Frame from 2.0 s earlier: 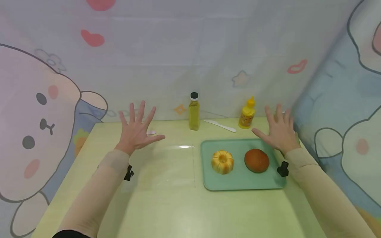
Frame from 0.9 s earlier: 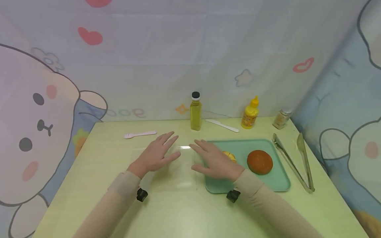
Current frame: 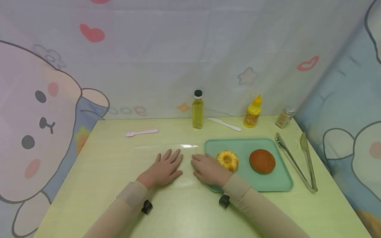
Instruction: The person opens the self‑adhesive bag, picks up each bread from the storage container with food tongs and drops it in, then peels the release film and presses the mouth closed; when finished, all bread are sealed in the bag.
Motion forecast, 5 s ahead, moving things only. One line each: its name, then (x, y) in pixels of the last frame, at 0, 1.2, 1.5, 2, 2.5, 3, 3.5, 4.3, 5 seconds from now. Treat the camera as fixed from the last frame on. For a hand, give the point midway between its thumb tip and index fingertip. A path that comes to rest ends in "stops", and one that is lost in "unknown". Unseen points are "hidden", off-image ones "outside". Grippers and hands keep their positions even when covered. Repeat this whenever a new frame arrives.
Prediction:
right hand: (192, 166) (190, 168) (190, 167) (188, 168) (191, 164) (212, 151) (257, 145) (296, 157) (297, 158)

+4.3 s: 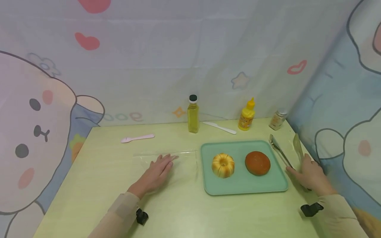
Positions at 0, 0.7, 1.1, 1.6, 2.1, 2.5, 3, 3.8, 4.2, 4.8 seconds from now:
round brown bun: (258, 163) (258, 163) (258, 163) (258, 163) (258, 163) (258, 163) (257, 164) (249, 152) (229, 149) (202, 154)
metal food tongs: (293, 161) (295, 158) (294, 152) (281, 159) (279, 169) (278, 171) (279, 172) (271, 162) (251, 157) (225, 158)
right hand: (290, 157) (291, 158) (292, 153) (282, 158) (278, 168) (278, 171) (280, 171) (272, 162) (254, 158) (228, 157)

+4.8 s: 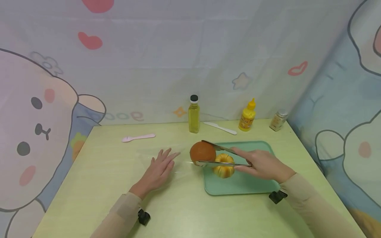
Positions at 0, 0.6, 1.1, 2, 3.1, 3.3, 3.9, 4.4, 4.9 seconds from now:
round brown bun: (203, 153) (197, 160) (196, 162) (184, 166) hidden hidden (163, 162) (158, 166) (159, 166)
metal food tongs: (226, 157) (219, 160) (218, 159) (202, 163) (189, 163) (188, 164) (187, 162) stops
left hand: (177, 155) (177, 155) (178, 158) (181, 157) (183, 157) (183, 157) (183, 158) (186, 158) (182, 157)
right hand: (229, 157) (222, 159) (219, 158) (204, 161) (191, 163) (188, 163) (187, 162) (184, 163) (183, 165)

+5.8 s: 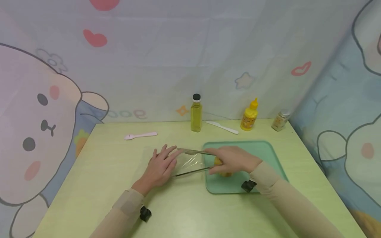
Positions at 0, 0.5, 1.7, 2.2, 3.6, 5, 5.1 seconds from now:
yellow fluted ring bread: (223, 166) (223, 166) (223, 166) (227, 163) (198, 159) (182, 162) (182, 162)
metal food tongs: (199, 161) (218, 158) (249, 167) (249, 168) (222, 160) (201, 161) (201, 161)
right hand: (204, 159) (221, 156) (250, 166) (250, 167) (225, 159) (205, 158) (205, 158)

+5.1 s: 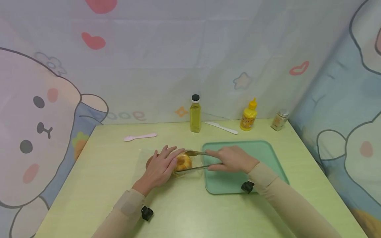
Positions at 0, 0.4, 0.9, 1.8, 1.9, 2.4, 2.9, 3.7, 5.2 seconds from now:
metal food tongs: (200, 161) (203, 160) (220, 157) (262, 146) (268, 145) (291, 152) (293, 156) (296, 158) (296, 158)
left hand: (180, 152) (180, 152) (180, 152) (180, 152) (180, 151) (180, 151) (180, 152) (180, 149) (199, 148)
right hand: (204, 158) (209, 157) (223, 156) (266, 150) (271, 149) (288, 153) (290, 156) (273, 149) (196, 169)

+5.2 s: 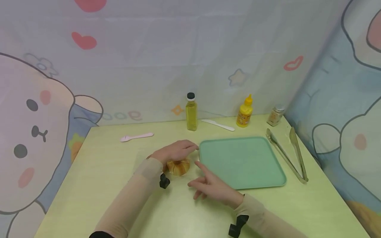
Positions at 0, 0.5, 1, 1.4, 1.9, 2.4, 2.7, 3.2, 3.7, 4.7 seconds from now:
clear self-adhesive plastic bag: (168, 165) (170, 165) (171, 164) (174, 165) (178, 158) (177, 154) (177, 150) (178, 152) stops
round brown bun: (153, 163) (153, 163) (162, 171) (166, 172) (175, 170) (177, 167) (178, 161) (177, 166) (175, 169) (180, 172)
yellow fluted ring bread: (179, 166) (179, 166) (180, 159) (179, 153) (179, 149) (177, 148) (176, 144) (177, 149) (175, 152) (177, 156)
left hand: (196, 146) (195, 150) (185, 138) (172, 132) (166, 135) (160, 136) (157, 134) (157, 130) stops
right hand: (193, 168) (187, 170) (191, 162) (194, 153) (198, 144) (197, 138) (197, 134) (196, 131) (199, 125) (193, 132)

